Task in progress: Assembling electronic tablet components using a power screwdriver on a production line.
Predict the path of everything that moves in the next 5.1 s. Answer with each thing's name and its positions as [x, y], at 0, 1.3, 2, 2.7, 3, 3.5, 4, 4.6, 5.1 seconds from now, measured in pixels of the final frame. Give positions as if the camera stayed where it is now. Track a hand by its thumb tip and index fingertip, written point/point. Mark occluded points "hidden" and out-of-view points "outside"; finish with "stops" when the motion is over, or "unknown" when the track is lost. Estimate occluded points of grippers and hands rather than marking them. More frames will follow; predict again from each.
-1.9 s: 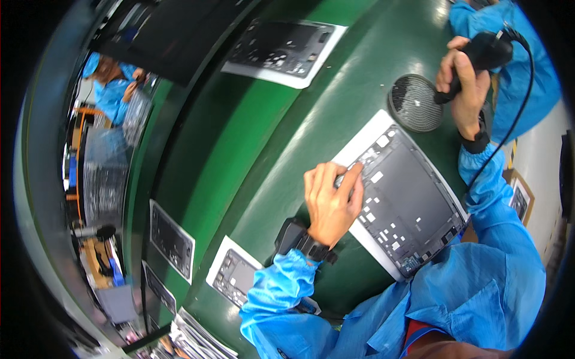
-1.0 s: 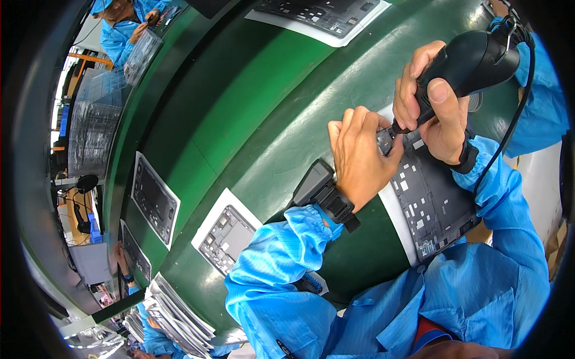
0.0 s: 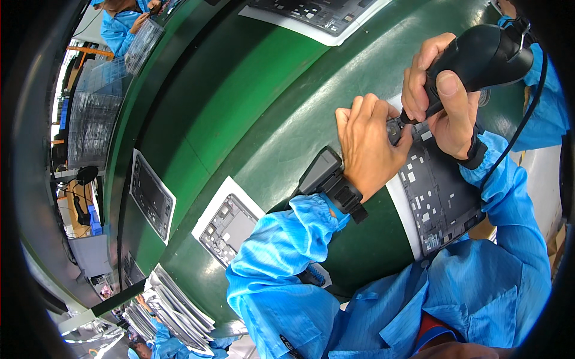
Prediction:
black corded power screwdriver: [472, 65] [464, 69] [459, 71] hidden [524, 55] [528, 52] hidden [536, 58] [534, 55]
tablet chassis on white sheet: [437, 185] [437, 185] [437, 185] [408, 163] [204, 126] [192, 114] stops
tablet chassis on white sheet: [310, 12] [310, 12] [310, 12] [310, 12] [310, 12] [310, 12] [286, 42] [438, 163] [441, 171]
right hand: [449, 80]/[419, 59] [430, 88]/[409, 68] [424, 84]/[409, 73] unknown

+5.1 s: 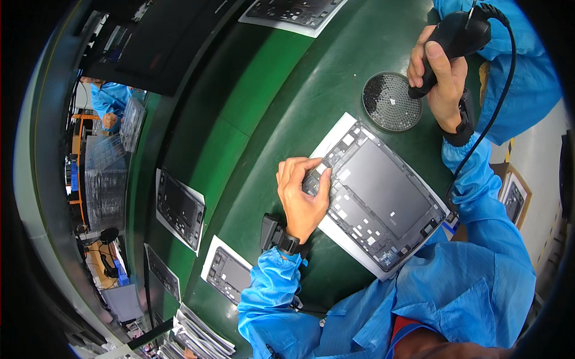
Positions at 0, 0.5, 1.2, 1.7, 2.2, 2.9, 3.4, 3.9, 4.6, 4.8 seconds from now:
black corded power screwdriver: [454, 43] [451, 43] [403, 70] [347, 105] [343, 113] [343, 119] [342, 120] [446, 45] [440, 28] [442, 30]
right hand: [433, 44]/[418, 45] [429, 44]/[417, 46] [378, 87]/[349, 69] [323, 127]/[311, 110] [318, 140]/[309, 119] [311, 149]/[312, 128] [311, 150]/[310, 127] [430, 37]/[410, 30] [415, 26]/[412, 35] [417, 26]/[413, 35]

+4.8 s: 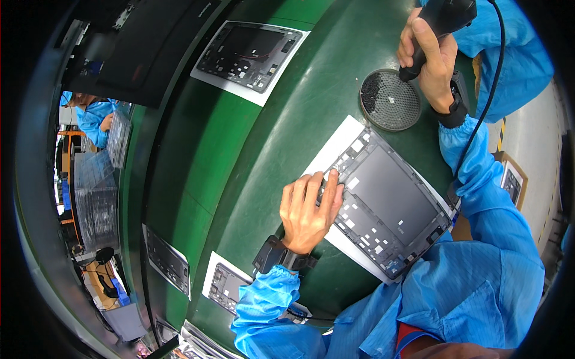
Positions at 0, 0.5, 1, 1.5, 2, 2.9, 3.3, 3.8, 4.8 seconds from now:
black corded power screwdriver: [441, 23] [398, 89] [317, 138] [317, 148] [318, 145] [342, 120] [348, 116] [348, 118] [345, 124]
left hand: [333, 187]/[335, 172] [334, 180]/[318, 175] [337, 178]/[319, 174] stops
right hand: [416, 20]/[411, 30] [368, 112]/[330, 89] [300, 167]/[285, 148] [295, 177]/[284, 154] [292, 182]/[289, 158] [406, 112]/[303, 127] [423, 108]/[309, 136] [423, 109]/[308, 137] [304, 146]/[309, 137]

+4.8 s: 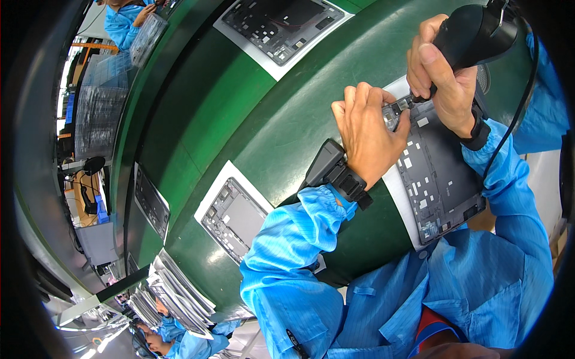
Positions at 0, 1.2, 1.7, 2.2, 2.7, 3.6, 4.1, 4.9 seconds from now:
black corded power screwdriver: [467, 43] [464, 47] [473, 44] [527, 41] hidden hidden [517, 32] hidden
tablet chassis on white sheet: [433, 165] [433, 165] [433, 165] [433, 165] [420, 129] outside stops
tablet chassis on white sheet: [281, 27] [281, 27] [281, 27] [281, 27] [281, 27] [281, 27] [215, 62] [422, 147]
left hand: [403, 113]/[391, 103] [402, 113]/[391, 104] [403, 115]/[400, 103] [398, 119]/[407, 104] [357, 65]/[357, 59] [254, 95]/[241, 82] [242, 102]/[238, 94] [443, 224]/[446, 217]
right hand: [425, 44]/[422, 44] [500, 75]/[415, 51] [436, 45]/[421, 31] [512, 31]/[493, 14] unknown

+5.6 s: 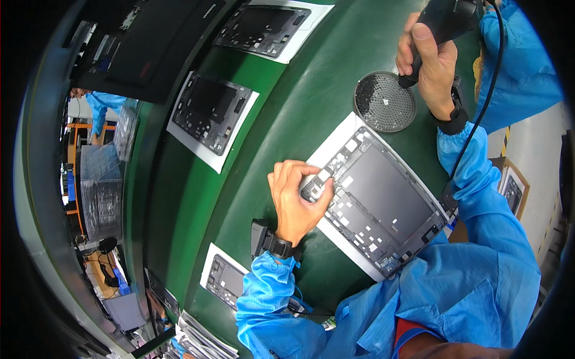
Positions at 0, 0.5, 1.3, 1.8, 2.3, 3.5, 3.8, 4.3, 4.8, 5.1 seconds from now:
black corded power screwdriver: [440, 27] [437, 28] [412, 70] [332, 118] [326, 124] [329, 130] [334, 121] [446, 26] [439, 23] [441, 24]
left hand: [327, 180]/[317, 173] [327, 180]/[318, 173] [331, 175]/[322, 171] [335, 173]/[324, 169] [335, 171]/[323, 166] [336, 171]/[324, 167] [335, 171]/[326, 165] [331, 180]/[334, 166] [331, 179]/[335, 164] unknown
right hand: [421, 27]/[405, 28] [417, 28]/[401, 30] [402, 72]/[356, 62] [309, 144]/[303, 127] [298, 152]/[296, 134] [297, 158]/[303, 141] [306, 144]/[301, 126] [421, 24]/[408, 24] [418, 21]/[404, 24] [416, 24]/[404, 29]

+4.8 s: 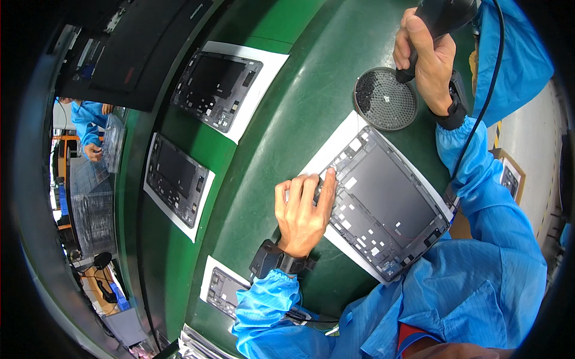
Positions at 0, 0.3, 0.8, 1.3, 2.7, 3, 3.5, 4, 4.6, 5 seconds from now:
black corded power screwdriver: [438, 23] [439, 25] [413, 80] [314, 146] [309, 161] [313, 159] [357, 123] [496, 29] [459, 53] [449, 39]
tablet chassis on white sheet: [381, 199] [381, 199] [381, 199] [381, 199] [381, 199] [381, 199] [381, 199] [341, 180] [245, 72] [238, 69]
right hand: [417, 22]/[402, 25] [415, 25]/[402, 30] [381, 82]/[348, 83] [286, 176]/[281, 156] [279, 192]/[283, 171] [282, 192]/[283, 167] [324, 142]/[290, 120] [473, 17]/[439, 3] [421, 51]/[416, 34] [422, 40]/[410, 31]

